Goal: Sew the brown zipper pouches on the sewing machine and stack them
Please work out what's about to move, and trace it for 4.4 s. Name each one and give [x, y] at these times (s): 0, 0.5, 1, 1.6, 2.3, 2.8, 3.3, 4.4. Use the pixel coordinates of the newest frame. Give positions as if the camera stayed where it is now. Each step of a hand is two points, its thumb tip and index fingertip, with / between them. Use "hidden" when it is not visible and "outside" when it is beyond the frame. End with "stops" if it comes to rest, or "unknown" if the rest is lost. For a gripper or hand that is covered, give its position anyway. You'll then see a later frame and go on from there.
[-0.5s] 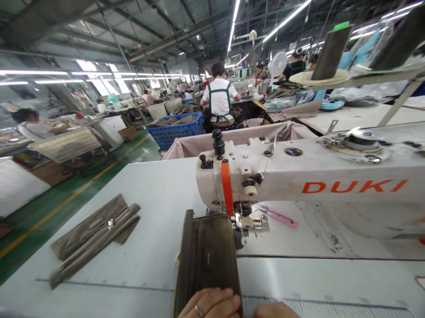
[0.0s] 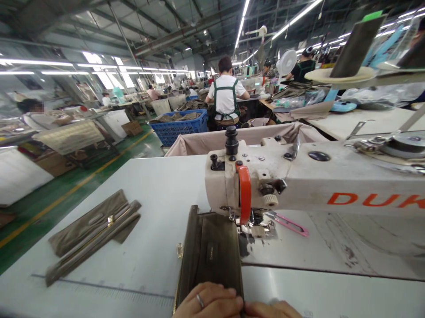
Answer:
brown zipper pouch: hidden [213, 238] [207, 218] [204, 214] [202, 212] [200, 206] [200, 203] [200, 201]

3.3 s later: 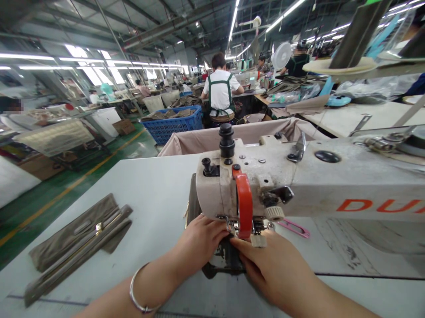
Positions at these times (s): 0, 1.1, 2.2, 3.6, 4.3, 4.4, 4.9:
brown zipper pouch: [195, 207] [195, 204] [194, 268] [194, 262] [193, 240] [193, 234] [196, 208]
left hand: [227, 230]/[233, 233] [226, 231]/[231, 235] outside/[238, 265] [233, 286]/[240, 271] [231, 269]/[243, 256] [229, 263]/[241, 249] [219, 239]/[227, 234]
right hand: [247, 255]/[234, 251] [251, 251]/[245, 256] [256, 270]/[244, 273] [254, 268]/[247, 272] [254, 257]/[235, 248] [255, 256]/[235, 246] [262, 236]/[254, 230]

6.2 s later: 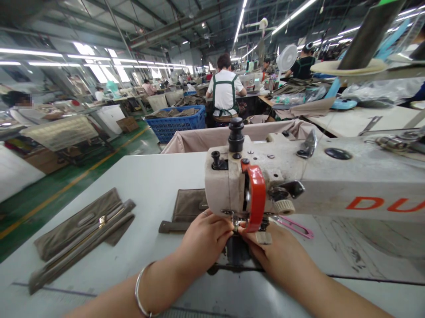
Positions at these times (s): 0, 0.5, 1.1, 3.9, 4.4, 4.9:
brown zipper pouch: [86, 235] [86, 235] [86, 235] [96, 222] [111, 226] [132, 301]
left hand: [232, 230]/[236, 231] [231, 229]/[235, 230] [229, 228]/[233, 231] [108, 229]/[110, 224] [118, 233]/[111, 231] outside/[116, 306]

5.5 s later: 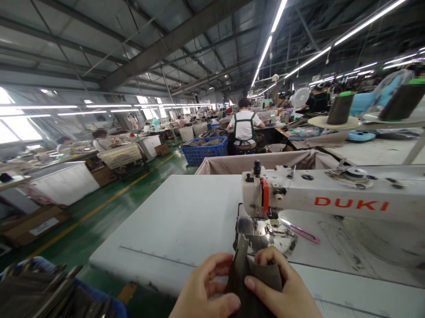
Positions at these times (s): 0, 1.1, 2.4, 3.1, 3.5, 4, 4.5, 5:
brown zipper pouch: [252, 284] [246, 302] [249, 298] [254, 308] [219, 304] [227, 243] [223, 230] [223, 230]
left hand: [237, 298]/[237, 261] [237, 292]/[239, 275] [236, 277]/[231, 265] [238, 287]/[234, 283] [243, 280]/[240, 276] [246, 219]/[247, 213] [249, 235]/[258, 228] [251, 237]/[261, 232]

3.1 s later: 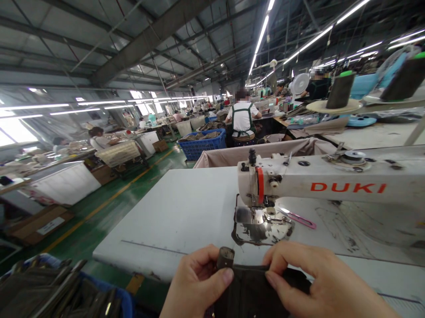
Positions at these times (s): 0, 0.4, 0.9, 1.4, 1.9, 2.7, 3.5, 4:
brown zipper pouch: [251, 292] [217, 289] [226, 232] [222, 220] [222, 220] [224, 222] [227, 223] [228, 221]
left hand: [234, 272]/[231, 269] [240, 266]/[239, 263] [245, 209]/[246, 203] [248, 224]/[257, 217] [249, 226]/[259, 221] [250, 229]/[260, 224] [244, 239]/[259, 230] [246, 225]/[258, 217]
right hand: [275, 278]/[280, 289] [260, 303]/[237, 307] [259, 230]/[254, 231] [257, 238]/[251, 233] [260, 243]/[252, 237] [261, 242]/[255, 239] [273, 225]/[269, 224] [269, 247]/[260, 247]

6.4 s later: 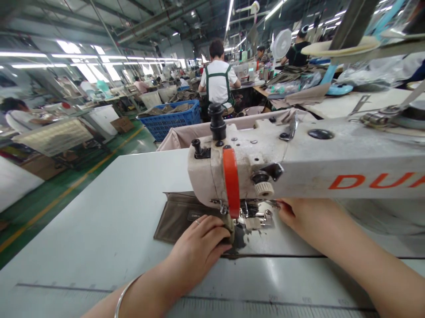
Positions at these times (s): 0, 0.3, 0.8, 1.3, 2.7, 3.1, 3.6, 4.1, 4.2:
brown zipper pouch: [193, 221] [190, 219] [188, 219] [189, 219] [194, 223] [193, 223] [192, 218] [192, 201] [192, 198]
pink thread snips: [278, 204] [268, 230] hidden hidden [289, 212] stops
left hand: [223, 242]/[232, 238] [223, 234]/[231, 235] [225, 236]/[232, 236] [226, 236]/[232, 237] [231, 257]/[241, 256] [231, 254]/[238, 255] [228, 252]/[239, 252] [222, 226]/[232, 227] [221, 221]/[230, 223]
right hand: [283, 206]/[281, 206] [258, 226]/[260, 232] [248, 234]/[240, 235] [244, 242]/[242, 250] [246, 260]/[246, 267] [250, 251]/[240, 256] [251, 254]/[232, 252] [246, 237]/[232, 232] [245, 238]/[232, 233]

